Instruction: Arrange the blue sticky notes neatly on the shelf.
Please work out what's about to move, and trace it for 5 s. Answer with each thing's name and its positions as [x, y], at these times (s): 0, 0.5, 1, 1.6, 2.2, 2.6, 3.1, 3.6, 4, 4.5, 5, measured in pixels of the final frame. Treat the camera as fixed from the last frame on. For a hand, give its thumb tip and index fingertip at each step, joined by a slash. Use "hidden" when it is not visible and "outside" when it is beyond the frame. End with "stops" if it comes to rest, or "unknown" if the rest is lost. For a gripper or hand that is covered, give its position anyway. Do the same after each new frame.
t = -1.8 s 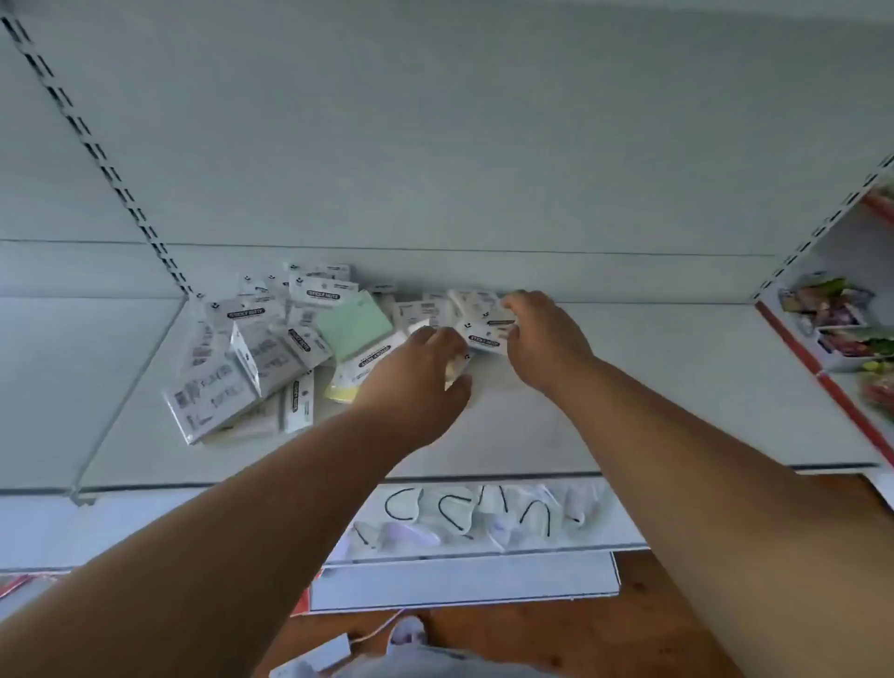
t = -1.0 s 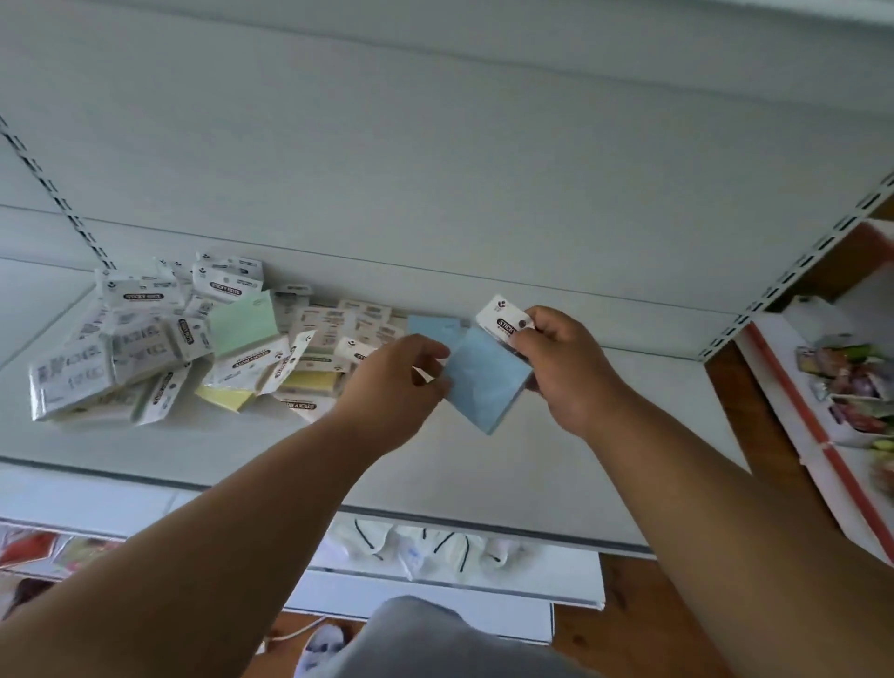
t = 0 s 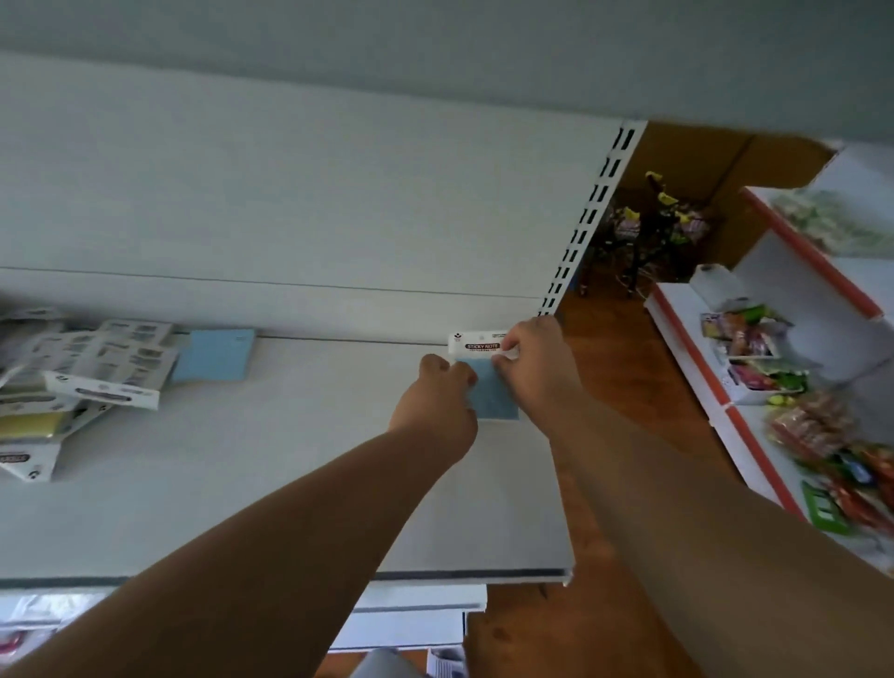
blue sticky note pack: [212, 355] [212, 355] [212, 355] [212, 362] [126, 379] [207, 409] [378, 400] [490, 376] [495, 383] [476, 380] [476, 380]
blue sticky note pack: [116, 370] [116, 370] [116, 370] [116, 370] [116, 370] [116, 370] [116, 370] [116, 370] [116, 370] [116, 370] [129, 392]
left hand: [467, 405]/[468, 376] [480, 400]/[481, 388] [298, 418]/[304, 392] [107, 407]/[141, 374] [88, 371]/[111, 380] [130, 398]/[173, 414] [329, 398]/[342, 380] [457, 369]/[456, 339] [471, 381]/[468, 368] [430, 399]/[436, 380] [18, 461]/[47, 434]
right hand: [498, 351]/[505, 343] [502, 370]/[506, 370] [335, 380]/[339, 365] [162, 383]/[222, 358] [132, 372]/[121, 388] [208, 413]/[229, 392] [397, 390]/[408, 383] [508, 375]/[524, 365] [515, 380]/[529, 369] [461, 370]/[469, 357] [81, 421]/[107, 390]

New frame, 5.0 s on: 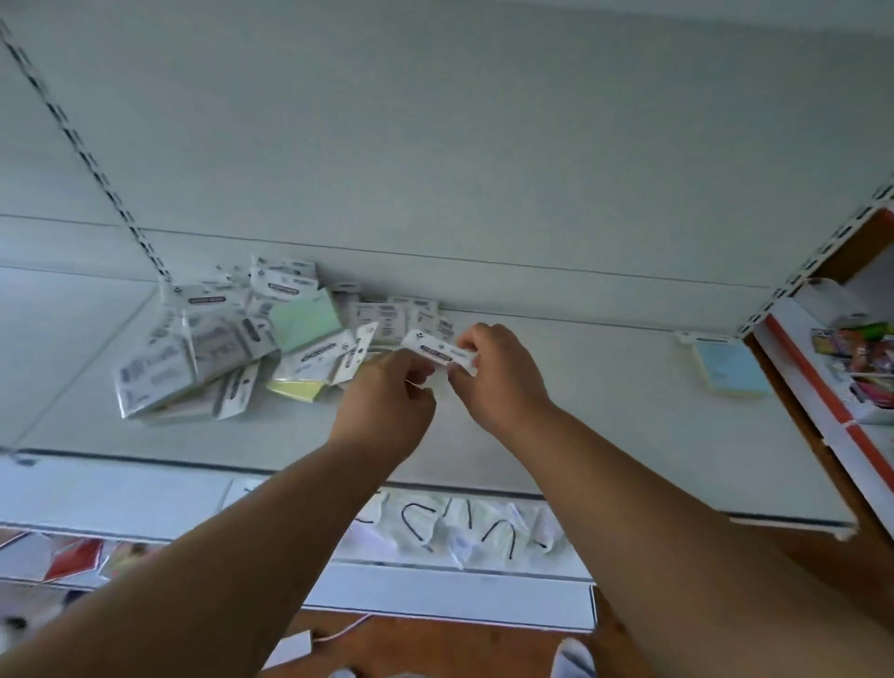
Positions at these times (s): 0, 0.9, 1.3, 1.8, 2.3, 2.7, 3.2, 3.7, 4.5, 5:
blue sticky note pack: [439, 351] [434, 346] [533, 376] [736, 415] [734, 375] [728, 362] stops
blue sticky note pack: [377, 323] [377, 323] [377, 323] [377, 323] [377, 323] [377, 323] [377, 323] [377, 323] [376, 339] [411, 338]
left hand: [418, 390]/[430, 372] [390, 354]/[379, 358] [492, 386]/[494, 377] [737, 432]/[712, 417] [743, 394]/[702, 366] [741, 372]/[712, 353] [726, 379]/[713, 354] [610, 389]/[611, 366] [357, 359]/[369, 339] [367, 336]/[377, 311]
right hand: [450, 365]/[459, 343] [441, 318]/[448, 310] [561, 359]/[569, 336] [773, 391]/[773, 380] [781, 357]/[770, 363] [762, 351]/[759, 347] [761, 351]/[758, 357] [650, 349]/[647, 338] [378, 354]/[384, 350] [427, 304]/[424, 309]

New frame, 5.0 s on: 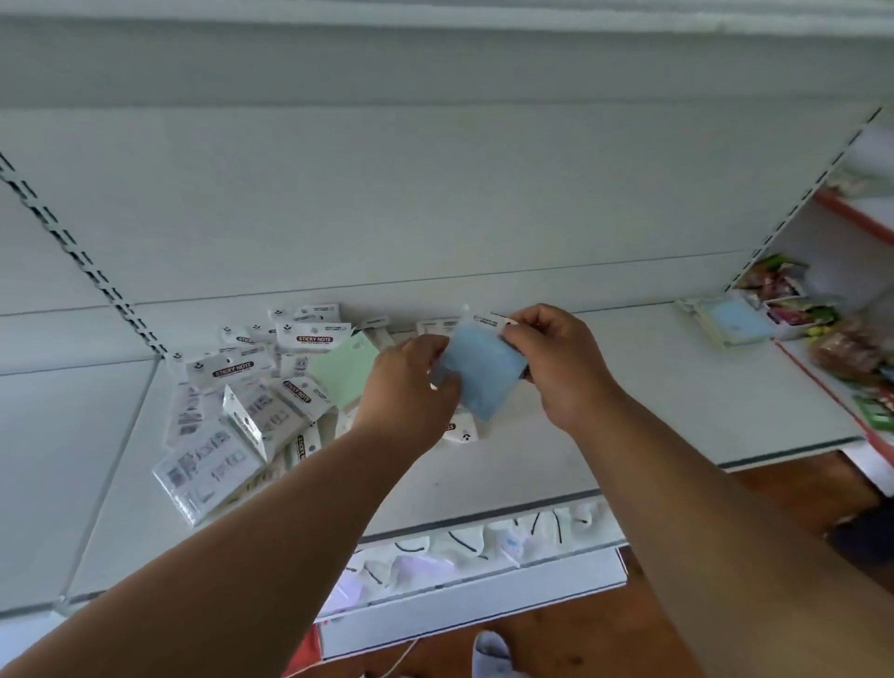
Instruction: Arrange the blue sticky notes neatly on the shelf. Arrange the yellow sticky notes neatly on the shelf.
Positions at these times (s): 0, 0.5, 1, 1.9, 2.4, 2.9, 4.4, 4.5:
blue sticky note pack: [479, 363] [608, 388] [765, 342] [740, 316] [748, 313] stops
yellow sticky note pack: [438, 393] [438, 393] [438, 393] [438, 393] [438, 393] [441, 388] [512, 365] [542, 360]
left hand: [450, 373]/[449, 345] [584, 398]/[577, 381] [761, 348]/[749, 335] [738, 322]/[737, 329] [719, 338]/[700, 322] [428, 424]/[438, 400] [491, 410]/[490, 382] [523, 383]/[515, 362]
right hand: [504, 329]/[507, 335] [630, 373]/[656, 337] [799, 333]/[801, 313] [766, 317]/[765, 326] [762, 306]/[753, 289] [473, 402]/[473, 393] [541, 362]/[556, 345] [573, 354]/[588, 344]

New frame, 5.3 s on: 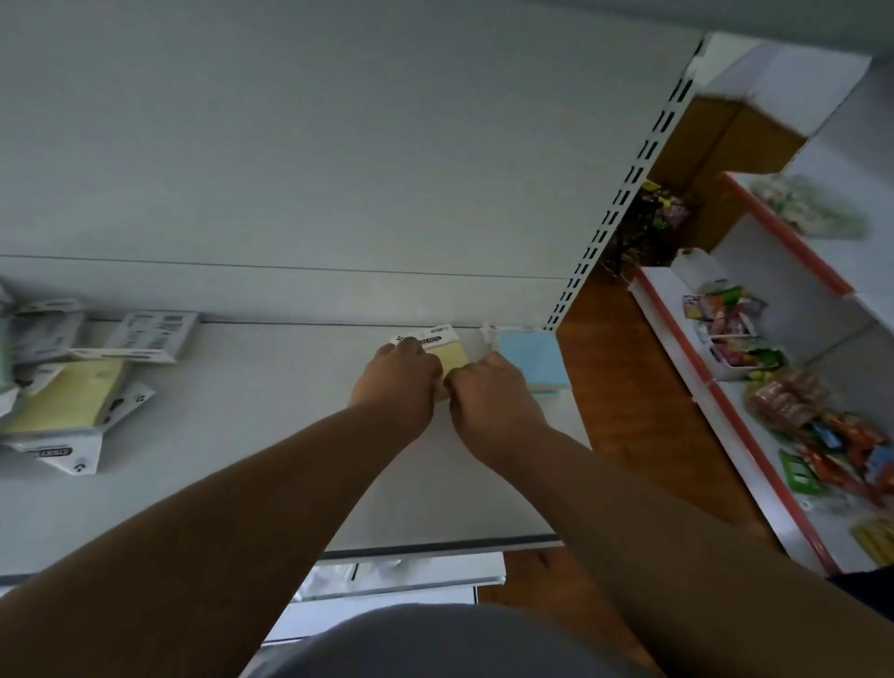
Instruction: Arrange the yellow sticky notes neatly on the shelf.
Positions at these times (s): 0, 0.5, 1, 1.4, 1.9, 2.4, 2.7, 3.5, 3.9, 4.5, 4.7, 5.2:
yellow sticky note pack: [443, 355] [461, 361] [455, 358] [436, 350] [424, 358] [431, 362] [431, 362] [431, 362] hidden hidden hidden hidden
yellow sticky note pack: [66, 401] [66, 401] [66, 401] [66, 401] [66, 401] [66, 401] [86, 401] [189, 395] [382, 352] [423, 352] [419, 359] [413, 354]
left hand: [424, 380]/[433, 375] [448, 378]/[450, 369] [434, 385]/[453, 370] [397, 404]/[421, 387] [388, 404]/[409, 384] [250, 403]/[281, 375] outside/[43, 394] [128, 375]/[141, 334] [358, 382]/[346, 364] [408, 366]/[381, 371] [410, 379]/[388, 363] [399, 367]/[380, 349]
right hand: [456, 390]/[455, 396] [515, 357]/[506, 354] [487, 361]/[483, 353] [443, 383]/[433, 382] [452, 394]/[440, 394] [316, 372]/[305, 354] [79, 392]/[101, 390] [156, 384]/[173, 335] [396, 376]/[397, 363] [439, 362]/[452, 348] [438, 374]/[445, 378] [427, 368]/[440, 367]

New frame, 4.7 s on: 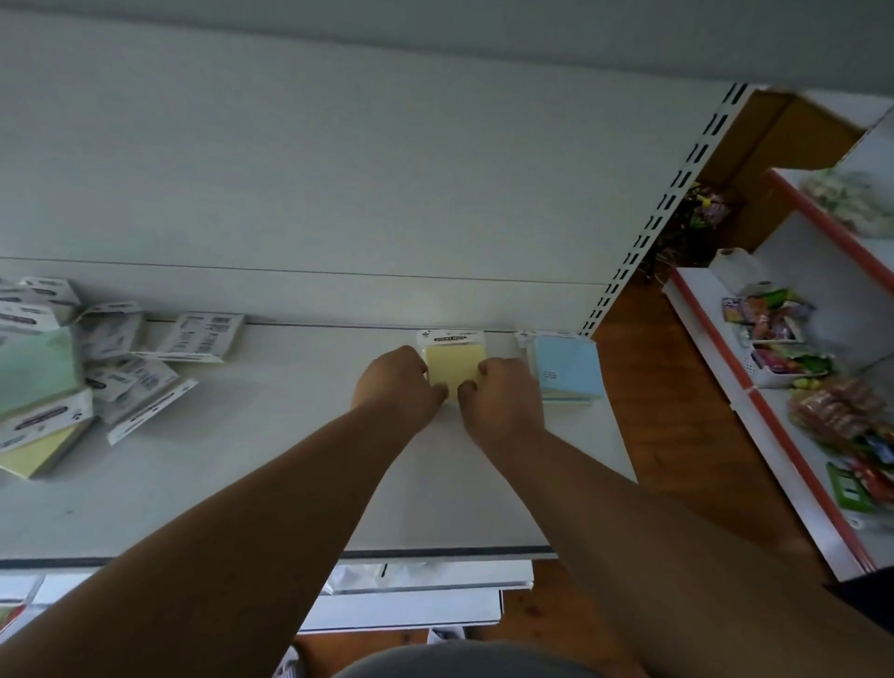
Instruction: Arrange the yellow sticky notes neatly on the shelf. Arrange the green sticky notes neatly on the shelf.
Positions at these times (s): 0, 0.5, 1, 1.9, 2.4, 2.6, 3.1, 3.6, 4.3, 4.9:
green sticky note pack: [35, 377] [35, 377] [35, 377] [34, 371] [60, 370] [109, 389] [296, 370] [332, 369] [326, 351] [321, 360]
left hand: [444, 384]/[422, 367] [433, 371]/[414, 353] [423, 367]/[404, 348] outside outside [29, 384]/[28, 375] [233, 363]/[228, 344] [303, 387]/[293, 358] [296, 412]/[339, 382] [67, 398]/[113, 375]
right hand: [472, 379]/[479, 383] [461, 374]/[473, 372] [456, 377]/[464, 392] [14, 412]/[54, 372] [21, 370]/[15, 363] [71, 385]/[75, 376] [308, 386]/[315, 350] [337, 409]/[340, 400] [348, 396]/[345, 385] [174, 364]/[184, 333]

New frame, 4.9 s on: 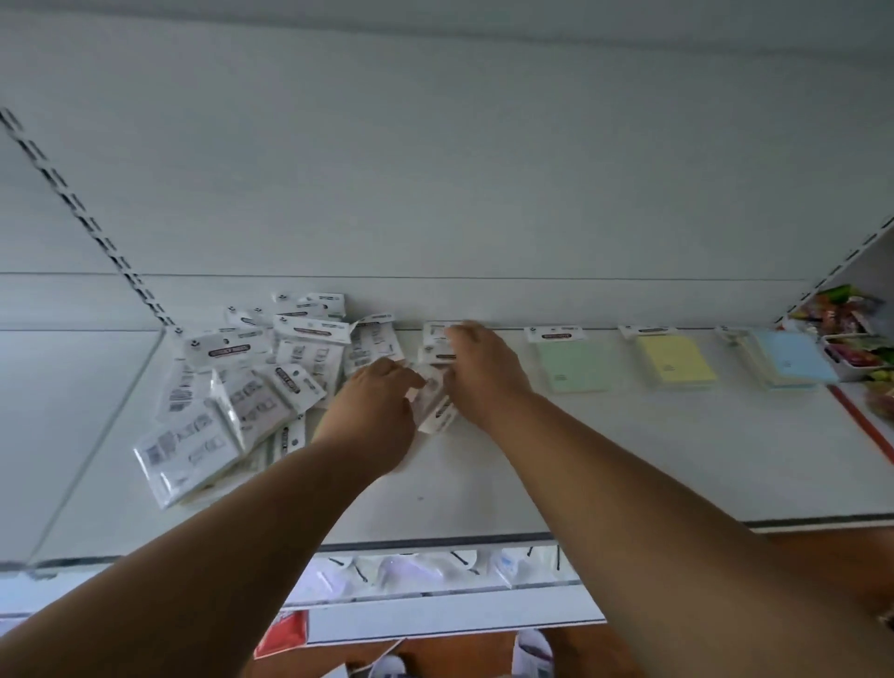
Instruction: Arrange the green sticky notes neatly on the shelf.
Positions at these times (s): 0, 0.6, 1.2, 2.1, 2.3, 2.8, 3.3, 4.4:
yellow sticky note pack: [443, 343] [480, 382] [678, 373] [676, 352] [674, 352] [679, 354] [679, 354] hidden
yellow sticky note pack: [374, 438] [374, 438] [374, 438] [374, 438] [374, 438] [374, 438] [351, 424] [675, 383]
left hand: [402, 397]/[423, 376] [439, 390]/[442, 379] [661, 365]/[647, 344] [688, 367]/[651, 335] [674, 365]/[648, 339] [561, 385]/[554, 355] [320, 465]/[322, 421] [622, 402]/[625, 378]
right hand: [457, 366]/[451, 339] [488, 348]/[489, 349] [703, 375]/[711, 339] [698, 353]/[700, 351] [698, 352]/[698, 350] [604, 357]/[598, 333] [348, 449]/[381, 412] [693, 378]/[707, 360]

